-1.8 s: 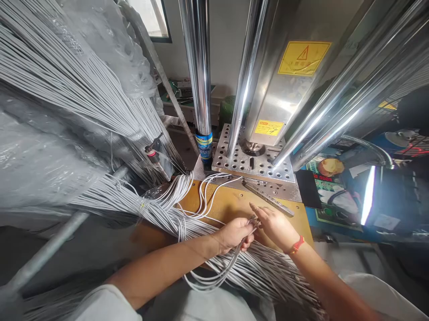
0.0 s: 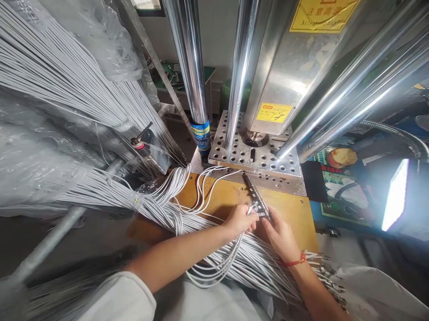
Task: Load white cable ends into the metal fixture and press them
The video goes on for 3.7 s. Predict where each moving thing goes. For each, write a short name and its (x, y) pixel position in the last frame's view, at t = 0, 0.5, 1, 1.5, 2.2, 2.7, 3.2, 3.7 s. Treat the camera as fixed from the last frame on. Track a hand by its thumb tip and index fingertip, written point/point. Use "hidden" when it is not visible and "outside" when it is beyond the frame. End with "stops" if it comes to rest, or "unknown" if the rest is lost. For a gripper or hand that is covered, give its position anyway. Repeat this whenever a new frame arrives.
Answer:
left hand: (256, 218)/(255, 221) (251, 204)/(253, 210) (258, 216)/(256, 217) (258, 217)/(255, 217) (250, 202)/(250, 207) (246, 200)/(244, 207) (247, 199)/(247, 204) (242, 193)/(240, 201)

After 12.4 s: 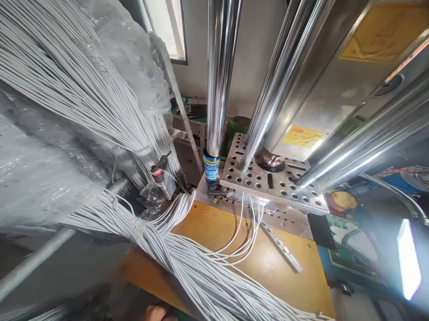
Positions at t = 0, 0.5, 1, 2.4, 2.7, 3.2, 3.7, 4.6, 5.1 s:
metal fixture bar: (280, 245) (280, 245) (280, 245) (280, 245) (280, 245) (280, 245) (280, 245) (273, 246) (271, 250)
small bunch of white cables: hidden hidden hidden outside outside outside outside (233, 318) (233, 319)

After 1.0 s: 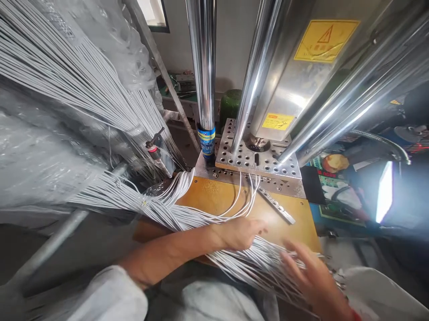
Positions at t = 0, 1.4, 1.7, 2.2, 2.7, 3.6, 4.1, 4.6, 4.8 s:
metal fixture bar: (276, 206) (276, 206) (276, 206) (276, 206) (276, 206) (270, 206) stops
small bunch of white cables: hidden (237, 270) (234, 268) (235, 271) (238, 272) (237, 260) (237, 262) (241, 262) (241, 257)
left hand: (250, 236)/(259, 237) (264, 259)/(256, 262) (264, 249)/(256, 255) (265, 238)/(262, 246) (272, 235)/(269, 244) (263, 217)/(263, 222) (266, 224)/(264, 228) (267, 220)/(267, 225) (260, 208)/(260, 213)
right hand: (275, 249)/(275, 236) (257, 229)/(259, 229) (255, 222)/(256, 224) (264, 224)/(256, 216) (267, 227)/(255, 210) (277, 220)/(275, 214) (274, 223)/(270, 215) (273, 223)/(269, 213) (275, 219)/(271, 214)

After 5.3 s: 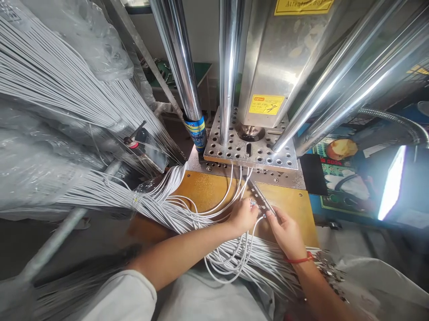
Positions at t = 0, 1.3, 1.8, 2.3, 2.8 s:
metal fixture bar: (263, 202) (264, 201) (265, 202) (269, 207) (275, 210)
left hand: (258, 207)/(257, 212) (251, 200)/(251, 205) (254, 201)/(254, 205) unknown
right hand: (268, 213)/(266, 207) (270, 214)/(268, 207) (271, 217)/(267, 207) (278, 227)/(275, 217) (284, 229)/(282, 221)

